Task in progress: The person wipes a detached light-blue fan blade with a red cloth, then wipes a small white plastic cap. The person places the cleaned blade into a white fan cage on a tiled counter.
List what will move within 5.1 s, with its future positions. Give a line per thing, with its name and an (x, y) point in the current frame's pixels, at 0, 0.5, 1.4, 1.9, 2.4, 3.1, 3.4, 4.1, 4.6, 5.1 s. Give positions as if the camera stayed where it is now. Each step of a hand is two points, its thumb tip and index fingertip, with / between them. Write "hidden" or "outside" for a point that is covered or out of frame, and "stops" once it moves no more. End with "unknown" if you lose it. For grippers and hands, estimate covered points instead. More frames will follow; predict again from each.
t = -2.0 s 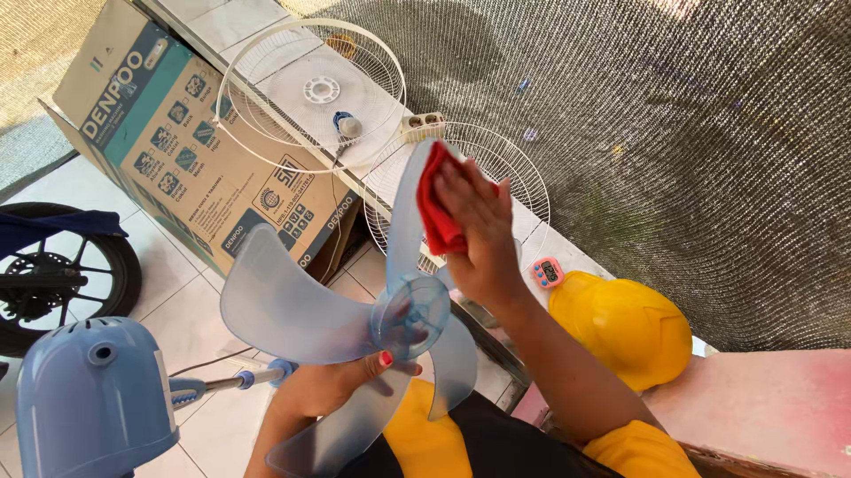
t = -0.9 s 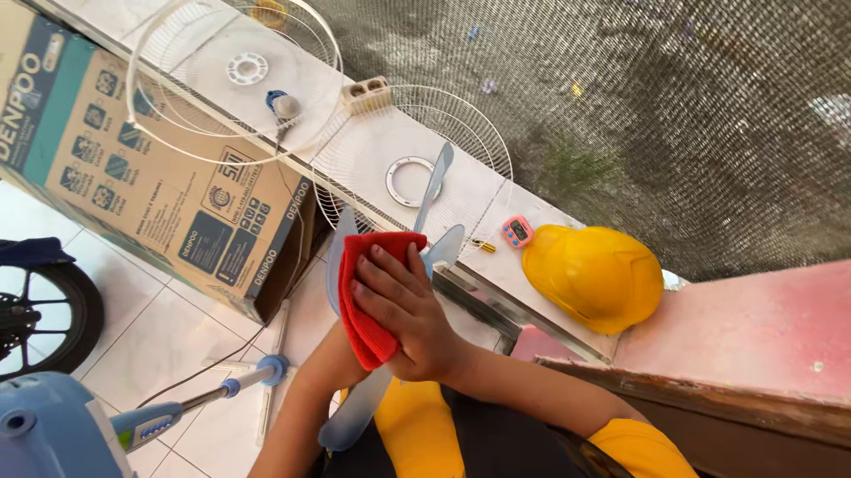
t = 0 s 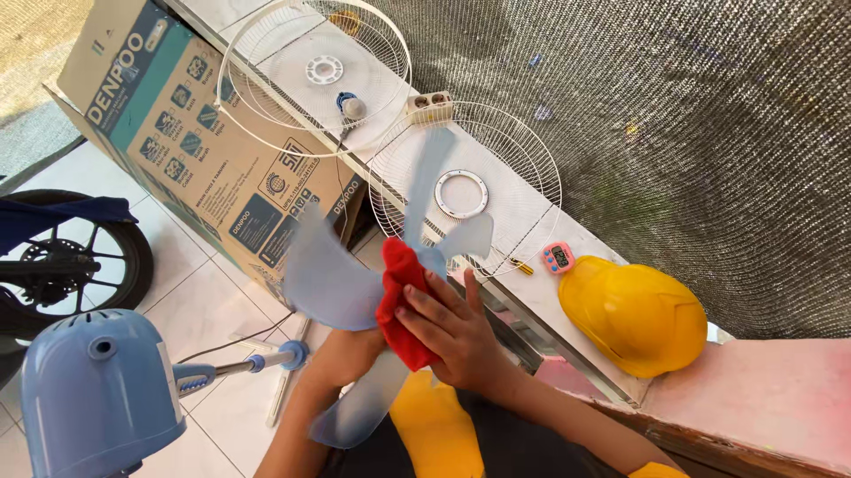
light-blue fan blade: (399, 295) (359, 265) (341, 258) (457, 182) stops
red cloth: (406, 303) (395, 303) (445, 327) (502, 258) (528, 241) (412, 204) (396, 201) (420, 207) (427, 135) (419, 133)
small white plastic cap: (354, 109) (354, 109) (354, 109) (354, 109) (354, 109) (354, 109) (354, 109) (353, 117) (416, 134) (436, 155)
left hand: (403, 318)/(404, 280) (358, 294)/(357, 266) (336, 278)/(347, 267) (378, 247)/(388, 247) (414, 235)/(414, 237) (351, 169)/(344, 160) (344, 146)/(338, 128) (350, 133)/(347, 122) (417, 146)/(429, 145) (419, 164)/(431, 152)
right hand: (421, 340)/(405, 309) (407, 342)/(388, 302) (437, 300)/(435, 299) (506, 231)/(503, 233) (533, 220)/(543, 219) (420, 192)/(420, 189) (404, 190)/(403, 193) (428, 197)/(432, 195) (424, 146)/(435, 131) (418, 166)/(421, 127)

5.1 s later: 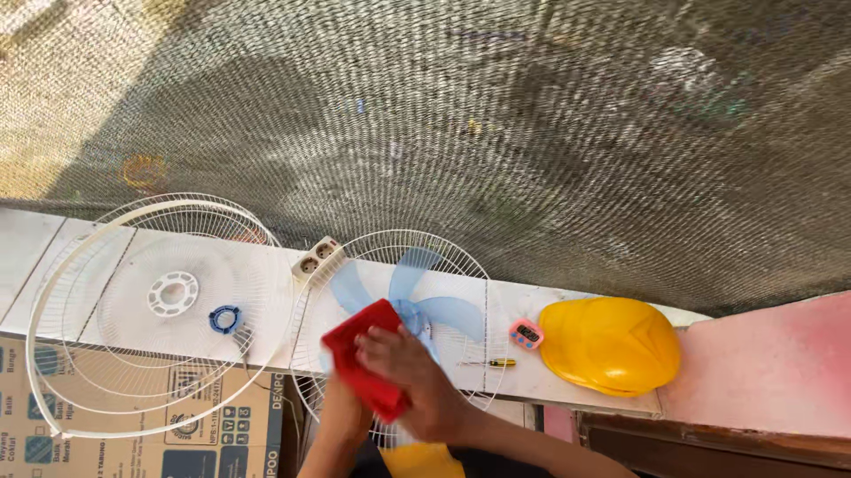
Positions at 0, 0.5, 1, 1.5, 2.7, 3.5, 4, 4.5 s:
red cloth: (366, 358) (477, 367) (532, 405) (541, 466) outside outside outside outside
small white plastic cap: (390, 349) (436, 373) (489, 400) (488, 447) outside outside outside outside
left hand: (373, 361)/(374, 332) (448, 359)/(447, 334) (481, 400)/(474, 375) (482, 456)/(479, 424) outside outside outside outside
right hand: (387, 394)/(366, 356) (493, 397)/(476, 360) (550, 422)/(524, 400) outside/(527, 463) outside outside outside outside

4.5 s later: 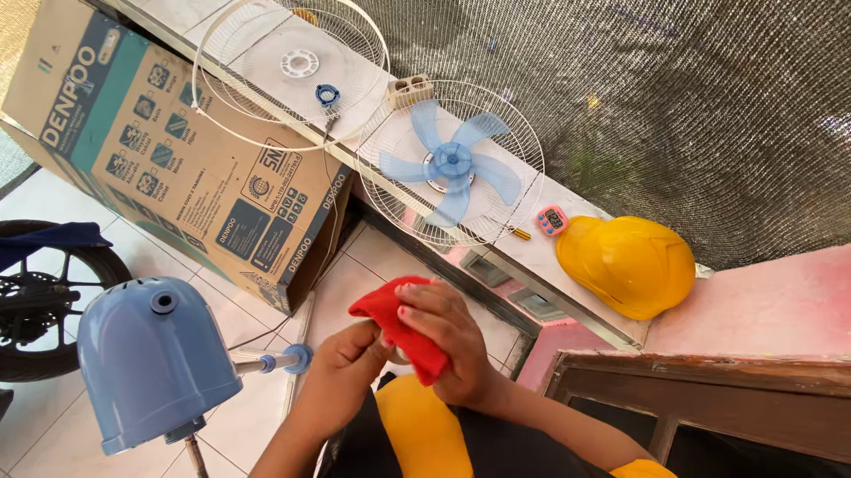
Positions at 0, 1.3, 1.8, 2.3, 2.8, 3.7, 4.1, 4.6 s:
red cloth: (402, 325) (363, 346) (412, 309) (463, 267) (479, 288) (427, 271) (400, 289) (382, 294)
small white plastic cap: (395, 348) hidden hidden (435, 284) (429, 292) (429, 296) (395, 307) (352, 291)
left hand: (391, 340)/(402, 343) (346, 328)/(366, 310) (389, 311)/(398, 291) (434, 296)/(422, 270) (415, 299)/(432, 272) (416, 291)/(419, 277) (387, 306)/(387, 282) (334, 295)/(343, 271)
right hand: (406, 347)/(404, 314) (390, 373)/(366, 347) (436, 330)/(415, 299) (476, 276)/(450, 249) (492, 311)/(467, 281) (441, 281)/(416, 251) (415, 305)/(395, 271) (393, 311)/(371, 274)

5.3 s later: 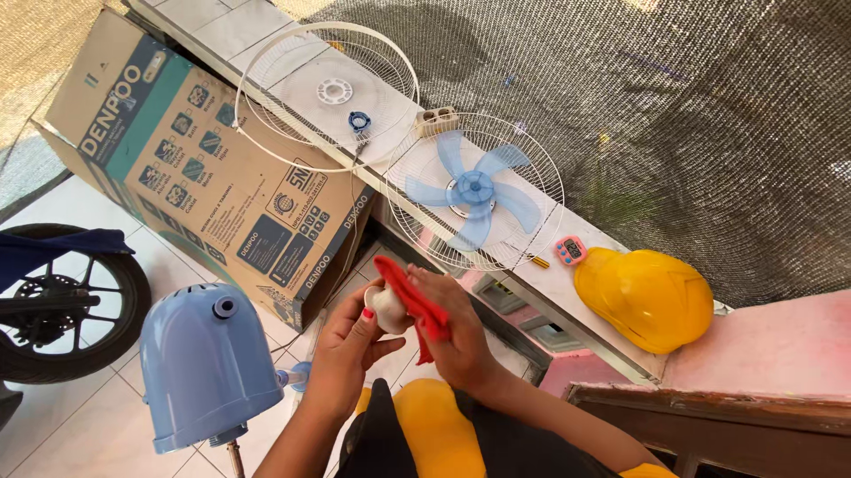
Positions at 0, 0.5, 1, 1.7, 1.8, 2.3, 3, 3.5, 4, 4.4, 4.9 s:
red cloth: (415, 303) (422, 317) (417, 343) (416, 335) (412, 340) (414, 346) (435, 312) (422, 323) (420, 325) (427, 330) (418, 323)
small white plastic cap: (388, 309) (392, 313) (386, 356) (390, 360) (382, 364) (382, 336) (400, 330) (396, 322) (392, 316) (398, 320) (405, 325)
left hand: (368, 309)/(381, 286) (374, 310)/(392, 289) (373, 312)/(407, 331) (379, 313)/(413, 322) (373, 313)/(412, 309) (363, 308)/(404, 317) (380, 313)/(421, 306) (398, 319)/(426, 309) (378, 316)/(383, 305) (416, 331)/(433, 315) (403, 325)/(404, 310)
right hand: (422, 321)/(412, 284) (425, 328)/(414, 288) (420, 368)/(409, 329) (417, 371)/(406, 329) (404, 384)/(394, 343) (401, 384)/(402, 364) (440, 339)/(432, 315) (429, 343)/(413, 319) (426, 340)/(414, 307) (428, 336)/(428, 296) (419, 341)/(410, 300)

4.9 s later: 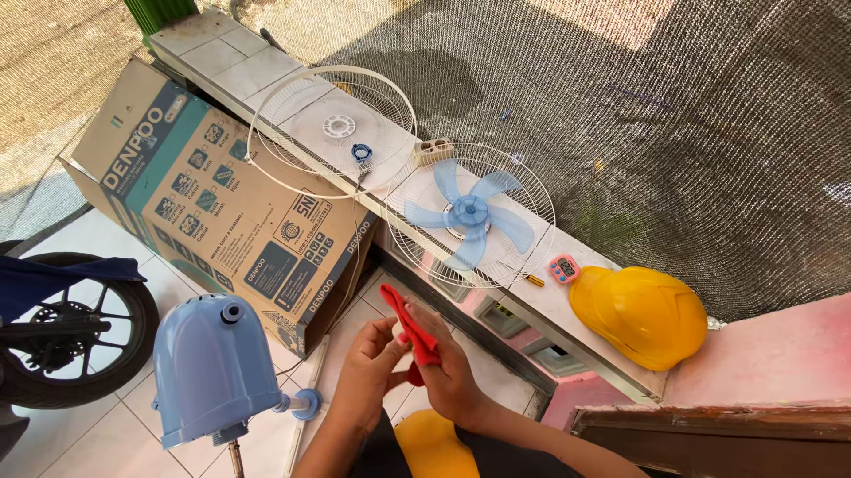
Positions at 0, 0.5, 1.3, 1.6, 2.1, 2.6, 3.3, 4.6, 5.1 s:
red cloth: (414, 333) (403, 353) (392, 355) (392, 359) (394, 365) (437, 301) (404, 358) (407, 348) (419, 320)
small white plastic cap: (402, 337) (377, 334) (360, 341) (370, 341) (386, 339) (402, 338) (370, 314) hidden (403, 333)
left hand: (399, 336)/(401, 323) (369, 339)/(376, 308) (354, 356)/(354, 321) (374, 363)/(370, 329) (360, 356)/(355, 323) (381, 351)/(389, 323) (352, 321)/(371, 298) (402, 356)/(424, 351) (420, 348)/(413, 323)
right hand: (415, 350)/(406, 311) (418, 373)/(395, 336) (406, 374)/(385, 345) (401, 371)/(382, 345) (405, 376)/(387, 353) (441, 314)/(436, 301) (423, 393)/(401, 354) (396, 365)/(403, 342) (407, 328)/(414, 316)

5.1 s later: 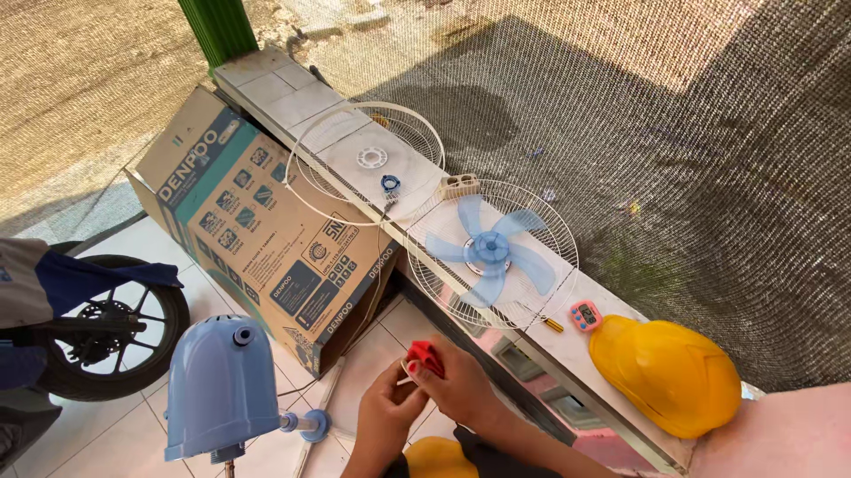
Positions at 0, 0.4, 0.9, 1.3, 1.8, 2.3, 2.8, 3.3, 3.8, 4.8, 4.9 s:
red cloth: (424, 357) (456, 335) (408, 366) (409, 366) (403, 370) (412, 372) (409, 380) (422, 365) (422, 376) (474, 370) (482, 365)
small white plastic cap: (408, 368) (390, 367) (405, 385) (391, 375) (383, 365) (376, 354) (365, 351) hidden hidden (450, 382) (460, 378)
left hand: (423, 386)/(419, 358) (397, 380)/(384, 349) (393, 381)/(410, 360) (376, 374)/(402, 364) (401, 374)/(409, 360) (364, 362)/(386, 348) (360, 359)/(386, 343) (413, 386)/(419, 365) (400, 380)/(417, 364) (420, 374)/(430, 375) (444, 381)/(450, 380)
right hand: (410, 365)/(421, 351) (461, 321)/(454, 308) (413, 377)/(399, 344) (414, 379)/(401, 343) (407, 383)/(400, 354) (414, 390)/(407, 347) (414, 398)/(407, 357) (428, 381)/(424, 336) (426, 400)/(418, 354) (466, 367)/(461, 363) (474, 359)/(467, 358)

